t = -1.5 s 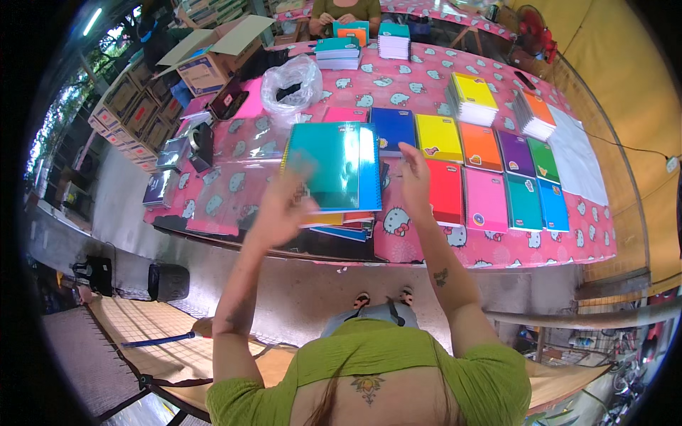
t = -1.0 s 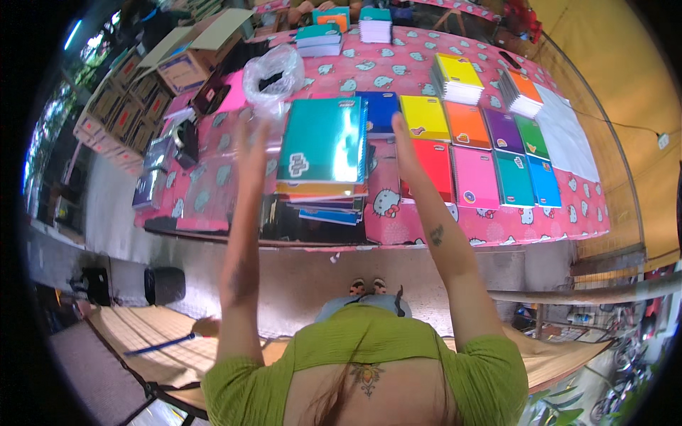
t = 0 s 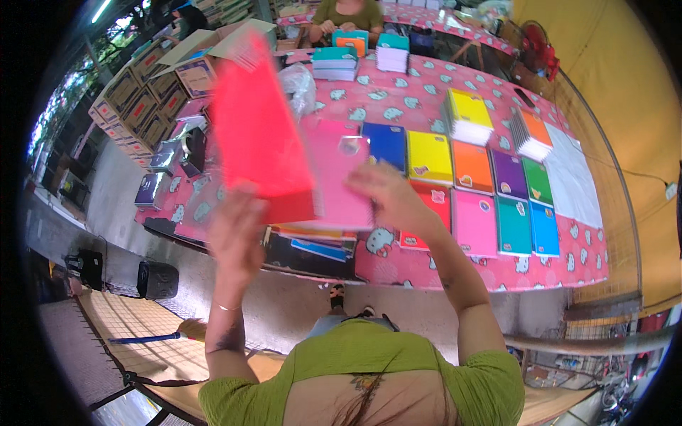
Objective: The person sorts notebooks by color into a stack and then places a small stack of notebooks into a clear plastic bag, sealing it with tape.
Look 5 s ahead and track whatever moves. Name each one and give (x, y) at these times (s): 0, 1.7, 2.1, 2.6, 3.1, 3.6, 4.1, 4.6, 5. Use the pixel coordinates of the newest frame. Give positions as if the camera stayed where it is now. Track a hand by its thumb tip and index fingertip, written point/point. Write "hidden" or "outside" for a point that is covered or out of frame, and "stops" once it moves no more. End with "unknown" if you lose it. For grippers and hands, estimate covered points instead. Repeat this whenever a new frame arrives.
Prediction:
yellow spiral notebook: (429, 157) (430, 155) (423, 95) (313, 173) (313, 173) (313, 173) (313, 173) hidden hidden
orange spiral notebook: (472, 166) (470, 161) (550, 150) (354, 184) (354, 184) (354, 184) hidden hidden hidden
purple spiral notebook: (509, 175) (509, 175) (509, 175) (509, 175) (509, 175) (496, 155) (263, 125) (313, 171) (313, 171)
green spiral notebook: (537, 181) (537, 181) (537, 181) (537, 181) (537, 181) (538, 167) (339, 165) (358, 175) (358, 175)
left hand: (255, 223)/(258, 200) (427, 170)/(411, 160) (413, 137)/(392, 120) (275, 187)/(258, 156) (479, 184)/(470, 168) (484, 170)/(482, 156) (259, 157)/(246, 135) (282, 142)/(273, 128) (499, 271)/(512, 244)
right hand: (376, 198)/(356, 181) (484, 161)/(485, 153) (535, 180)/(542, 172) (407, 184)/(403, 171) (495, 179)/(500, 172) (540, 176)/(541, 172) (377, 165)/(361, 144) (366, 155)/(380, 138) (529, 216)/(545, 211)

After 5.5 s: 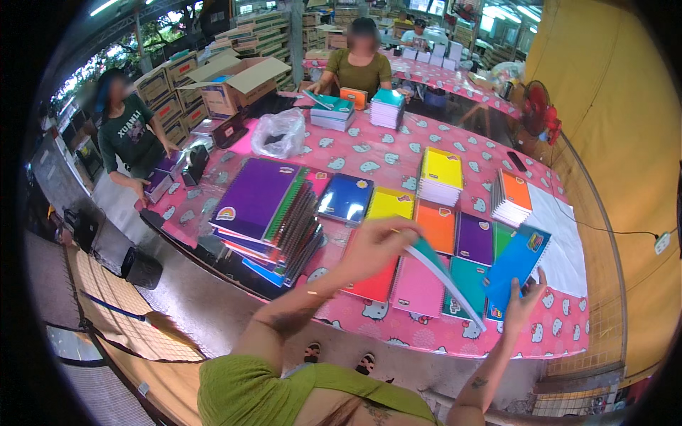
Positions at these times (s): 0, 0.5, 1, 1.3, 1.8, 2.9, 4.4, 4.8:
teal spiral notebook: (442, 275) (256, 203) (258, 195) (258, 195) hidden hidden hidden hidden
light blue spiral notebook: (517, 266) (302, 196) (301, 194) (301, 194) hidden hidden hidden hidden
red spiral notebook: (372, 275) (372, 275) (372, 275) (352, 280) (241, 185) hidden hidden hidden
light pink spiral notebook: (419, 284) (419, 284) (419, 284) (449, 278) (284, 210) hidden hidden hidden
hot pink spiral notebook: (318, 181) hidden hidden hidden hidden (226, 139) (239, 178) (239, 178)
dark blue spiral notebook: (345, 198) (345, 198) (345, 198) (345, 198) (345, 198) (252, 193) hidden hidden
yellow spiral notebook: (390, 207) (390, 207) (390, 207) (390, 207) (390, 207) (390, 207) hidden (252, 199)
orange spiral notebook: (435, 225) (435, 225) (435, 225) (435, 225) (435, 225) (435, 225) (272, 191) (289, 177)
left hand: (411, 238)/(422, 233) (272, 149)/(274, 134) (361, 295)/(372, 278) (336, 259)/(347, 246) (252, 141)/(259, 138) (239, 88)/(252, 74) (205, 96)/(208, 80) (286, 139)/(296, 118)
right hand: (517, 282)/(536, 268) (304, 199)/(317, 179) (432, 292)/(461, 281) (448, 270)/(465, 252) (317, 188)/(331, 165) (267, 209)/(280, 189) (291, 200)/(309, 169) (289, 189)/(313, 175)

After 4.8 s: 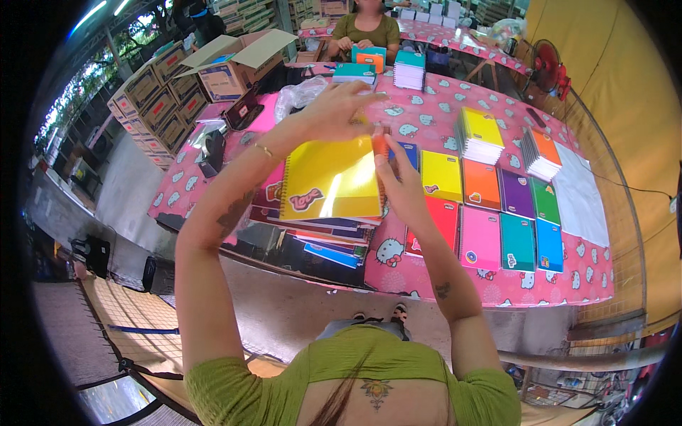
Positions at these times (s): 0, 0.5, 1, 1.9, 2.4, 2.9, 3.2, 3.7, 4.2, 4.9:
yellow spiral notebook: (331, 179) (339, 165) (351, 152) (351, 152) (351, 152) hidden hidden hidden hidden hidden
orange spiral notebook: (379, 149) (386, 155) (392, 161) (392, 161) hidden hidden hidden hidden hidden hidden
purple spiral notebook: (517, 193) (517, 193) (517, 193) (562, 161) outside (445, 155) (445, 155) hidden hidden hidden
green spiral notebook: (546, 200) (546, 200) (546, 200) (585, 184) (387, 135) (462, 175) (462, 175) hidden hidden hidden
teal spiral notebook: (518, 243) (518, 243) (518, 243) (518, 243) (518, 243) (518, 243) (518, 243) (475, 190) (324, 153) (305, 150)
light blue spiral notebook: (549, 245) (549, 245) (549, 245) (549, 245) (549, 245) (549, 245) (549, 245) (569, 194) (368, 162) (368, 162)
red spiral notebook: (438, 226) (438, 226) (438, 226) (438, 226) (438, 226) (438, 226) (438, 226) (438, 226) (438, 226) (458, 219)
light pink spiral notebook: (481, 237) (481, 237) (481, 237) (481, 237) (481, 237) (481, 237) (481, 237) (481, 237) (481, 237) (526, 134)
left hand: (367, 106)/(371, 83) (324, 141)/(320, 122) (365, 294)/(401, 253) (545, 150)/(545, 143) outside (398, 75)/(406, 39) (515, 274)/(523, 251) (418, 132)/(413, 119) (276, 189)/(284, 169) (406, 229)/(401, 209)
right hand: (376, 162)/(389, 145) (374, 141)/(385, 127) (479, 188)/(495, 180) (586, 202)/(601, 198) (396, 166)/(410, 123) (515, 234)/(525, 224) (532, 246)/(542, 240) (564, 197)/(566, 186) (434, 177)/(427, 157) (533, 174)/(540, 163)

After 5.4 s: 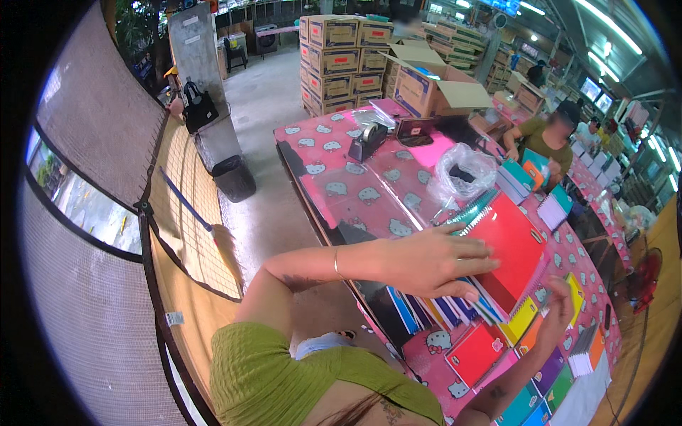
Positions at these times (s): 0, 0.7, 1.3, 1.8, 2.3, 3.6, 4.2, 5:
red spiral notebook: (503, 250) (506, 219) (506, 219) (506, 219) (506, 219) hidden hidden hidden
hot pink spiral notebook: hidden (468, 241) (479, 258) (479, 258) (479, 258) hidden hidden hidden
dark blue spiral notebook: (528, 269) (578, 249) (527, 219) (484, 198) hidden hidden hidden hidden
yellow spiral notebook: (519, 321) (519, 321) (519, 321) (522, 318) (607, 335) (533, 250) (533, 250) hidden
orange spiral notebook: (539, 346) (539, 346) (539, 346) (537, 347) (618, 377) (528, 274) hidden hidden
purple spiral notebook: (549, 371) (549, 371) (549, 371) (549, 371) (549, 371) (549, 371) (548, 331) (513, 229)
green spiral notebook: (561, 388) (561, 388) (561, 388) (561, 388) (561, 388) (561, 388) (560, 390) (525, 266)
left hand: (472, 272)/(492, 251) (461, 225)/(461, 217) (480, 203)/(492, 172) (510, 319)/(505, 308) (544, 353)/(574, 322) (484, 386)/(508, 377) (538, 345)/(551, 329) (488, 199)/(498, 177)
right hand: (543, 295)/(548, 279) (575, 301)/(585, 297) (556, 284)/(561, 269) (523, 335)/(530, 333) (587, 375)/(596, 375) (536, 362)/(549, 364) (555, 386)/(558, 385) (537, 297)/(550, 276)

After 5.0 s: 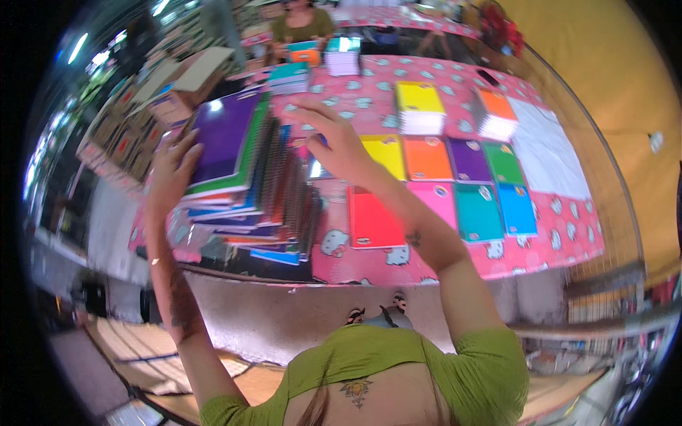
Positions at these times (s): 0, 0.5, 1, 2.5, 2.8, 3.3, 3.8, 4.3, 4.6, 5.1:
purple spiral notebook: (221, 136) (253, 123) (253, 123) hidden hidden hidden hidden hidden hidden hidden
teal spiral notebook: (478, 212) (478, 212) (404, 176) (203, 157) hidden hidden hidden hidden hidden hidden
light blue spiral notebook: (517, 209) (512, 208) (527, 125) (247, 125) hidden hidden hidden hidden hidden hidden
red spiral notebook: (375, 218) (375, 218) (375, 218) (254, 289) (160, 123) (191, 175) stops
light pink spiral notebook: (435, 204) (435, 204) (435, 204) (455, 133) (226, 138) (270, 128) (270, 128) (270, 128) hidden hidden
hot pink spiral notebook: (315, 140) (315, 140) (315, 140) hidden hidden hidden (191, 99) (201, 142) (184, 144) (184, 144)
dark blue spiral notebook: (338, 153) (338, 153) (338, 153) (338, 153) (338, 153) (335, 154) (237, 33) (244, 108) stops
orange spiral notebook: (427, 159) (427, 159) (427, 159) (427, 159) (427, 159) (427, 159) (427, 159) (427, 159) (427, 159) (449, 153)
left hand: (188, 145)/(184, 123) (473, 243)/(483, 226) (346, 162)/(323, 124) (196, 218)/(198, 195) (192, 92)/(192, 85) (226, 197)/(225, 196) (164, 96)/(160, 89) (204, 75)/(211, 49) (242, 182)/(240, 132) (360, 160)/(349, 159)
right hand: (316, 140)/(297, 117) (517, 210)/(528, 204) (526, 148)/(559, 126) (478, 129)/(485, 97) (259, 108)/(262, 84) (348, 176)/(344, 165) (266, 75)/(262, 60) (406, 121)/(412, 114) (432, 174)/(448, 163) (462, 152)/(467, 135)

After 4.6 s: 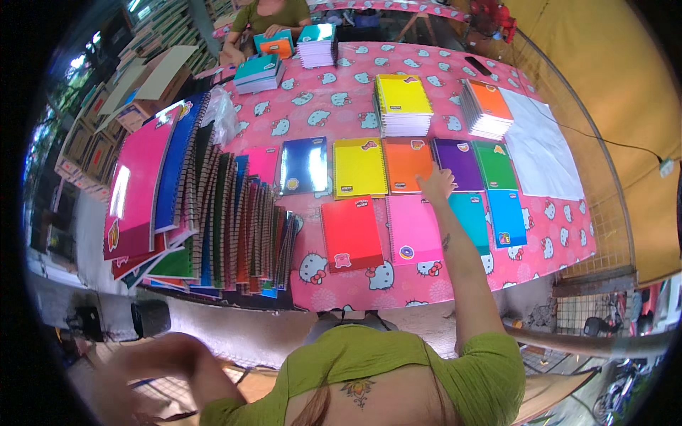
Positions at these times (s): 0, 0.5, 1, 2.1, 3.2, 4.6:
yellow spiral notebook: (359, 167) (349, 164) (112, 342) (133, 188) (133, 188) hidden
orange spiral notebook: (408, 164) (437, 160) outside (170, 176) (170, 176) hidden
purple spiral notebook: (458, 163) (458, 163) (458, 163) (458, 163) (458, 163) (84, 184)
green spiral notebook: (496, 164) (496, 164) (496, 164) (496, 164) (496, 164) (185, 140)
left hand: (188, 271)/(171, 209) (336, 168)/(325, 166) unknown
right hand: (418, 178)/(435, 164) (453, 158)/(458, 137) (549, 14)/outside (374, 337)/(378, 336) (479, 282)/(482, 283) (156, 176)/(168, 127)

